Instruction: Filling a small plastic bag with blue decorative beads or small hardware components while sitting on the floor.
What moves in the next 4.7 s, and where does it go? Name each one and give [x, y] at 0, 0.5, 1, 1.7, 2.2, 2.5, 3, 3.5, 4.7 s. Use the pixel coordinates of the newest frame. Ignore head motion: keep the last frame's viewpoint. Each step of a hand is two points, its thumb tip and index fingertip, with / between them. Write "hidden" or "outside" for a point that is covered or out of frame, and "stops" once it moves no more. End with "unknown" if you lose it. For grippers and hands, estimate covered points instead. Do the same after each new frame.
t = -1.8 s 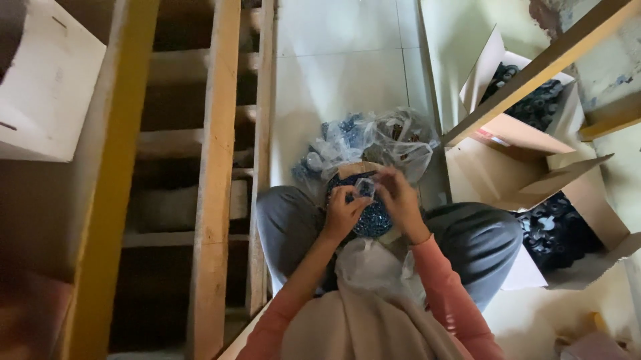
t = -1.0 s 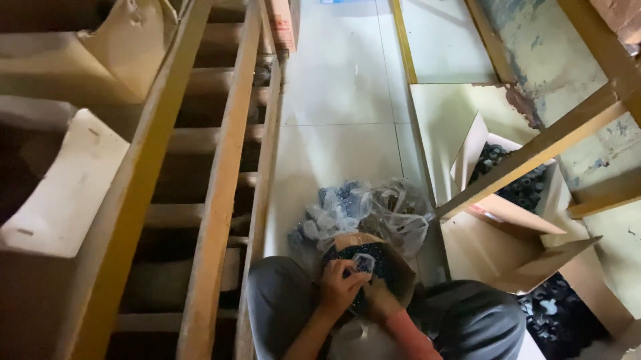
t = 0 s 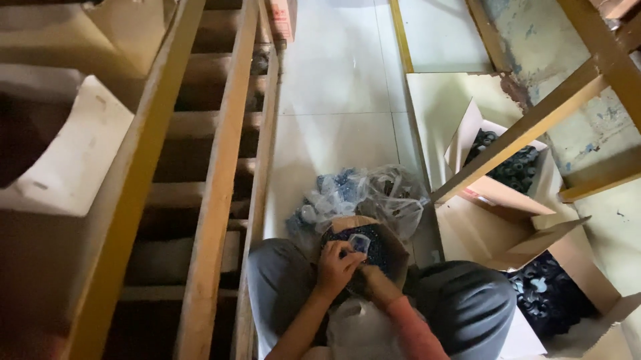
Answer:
right hand: [358, 281]/[343, 271] [378, 257]/[372, 259] [374, 261]/[369, 258] [383, 247]/[373, 243] [361, 236]/[359, 231] [368, 234]/[365, 235] [384, 249]/[374, 245] [366, 244]/[357, 235] [378, 264]/[374, 245]

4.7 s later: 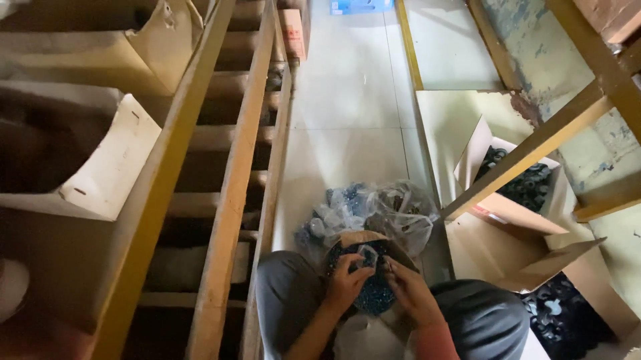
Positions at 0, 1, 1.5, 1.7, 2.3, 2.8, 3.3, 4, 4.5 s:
right hand: [388, 278]/[383, 259] [396, 287]/[394, 266] [377, 258]/[376, 254] [378, 263]/[374, 255] [399, 257]/[392, 254] [387, 266]/[390, 260] [382, 254]/[381, 247] [402, 256]/[399, 246] [380, 261]/[374, 251]

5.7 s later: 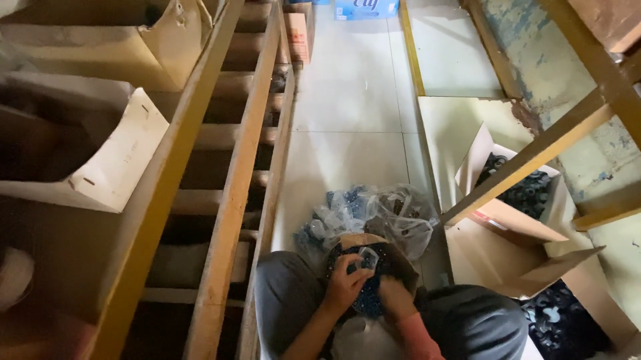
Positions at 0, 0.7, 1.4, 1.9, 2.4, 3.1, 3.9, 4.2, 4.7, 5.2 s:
right hand: [379, 288]/[376, 290] [357, 298]/[356, 287] [370, 312]/[364, 300] [389, 280]/[384, 277] [390, 239]/[388, 240] [369, 252]/[376, 251] [368, 256]/[370, 251] [385, 267]/[380, 257] [387, 269]/[380, 263] [375, 262]/[367, 261]

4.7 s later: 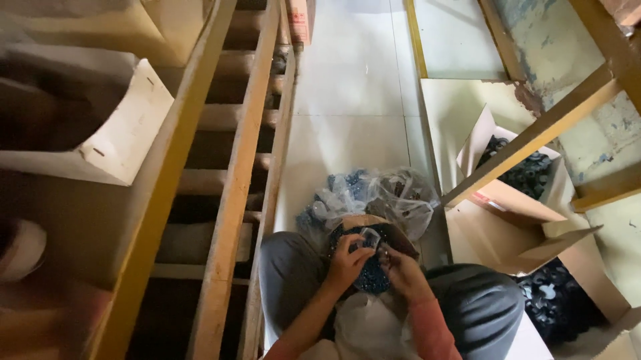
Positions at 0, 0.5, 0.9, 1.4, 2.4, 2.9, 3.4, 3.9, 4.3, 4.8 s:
right hand: [388, 249]/[382, 244] [377, 241]/[369, 240] [384, 250]/[380, 240] [382, 235]/[382, 234] [390, 243]/[386, 234] [380, 243]/[374, 235] [391, 252]/[388, 250] [383, 251]/[377, 237] [399, 243]/[403, 233] [389, 240]/[385, 230]

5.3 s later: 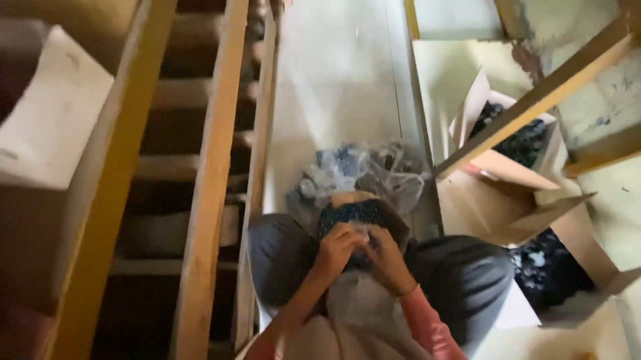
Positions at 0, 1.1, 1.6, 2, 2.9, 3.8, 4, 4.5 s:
small clear plastic bag: [362, 234] [331, 146] [332, 151] stops
small clear plastic bag: hidden hidden [366, 279] [366, 293] [363, 284] [333, 235] [320, 230] [335, 227]
left hand: [363, 236]/[366, 239] [329, 163]/[331, 154] [366, 290]/[367, 285] [355, 301]/[353, 291] [344, 292]/[345, 290] [321, 243]/[330, 237] [312, 239]/[314, 225] [319, 235]/[310, 226]
right hand: [354, 242]/[357, 228] [370, 168]/[367, 160] [380, 299]/[378, 284] [379, 301]/[386, 297] [386, 296]/[382, 297] [346, 228]/[351, 226] [338, 241]/[350, 220] [342, 251]/[346, 235]

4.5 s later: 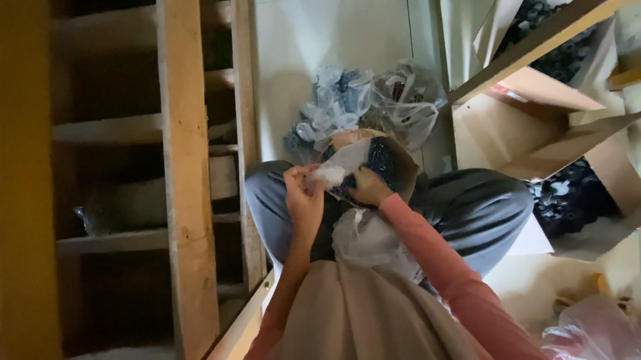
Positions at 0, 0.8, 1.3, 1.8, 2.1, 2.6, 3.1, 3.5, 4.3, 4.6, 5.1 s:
small clear plastic bag: [335, 169] [341, 175] [354, 175] [367, 184] [366, 182] [362, 182] [362, 183] stops
handful of blue beads: [350, 183] [381, 184] [391, 179] [385, 192] hidden hidden hidden hidden hidden hidden hidden
left hand: [318, 179]/[307, 171] [331, 191]/[335, 175] [349, 191]/[354, 171] [363, 198]/[366, 178] [363, 200]/[367, 177] [359, 195]/[366, 175] [364, 197]/[363, 176] [365, 199]/[367, 177] [367, 202]/[371, 176] [366, 202]/[364, 176] [366, 202]/[370, 174]
right hand: [346, 189]/[350, 173] [385, 172]/[374, 169] [394, 169]/[382, 159] [381, 169]/[369, 167] [380, 176]/[371, 179] [380, 175]/[373, 176] [372, 184]/[365, 177] [383, 185]/[370, 175] [392, 182]/[378, 170] [380, 189]/[368, 172] [392, 175]/[376, 183]

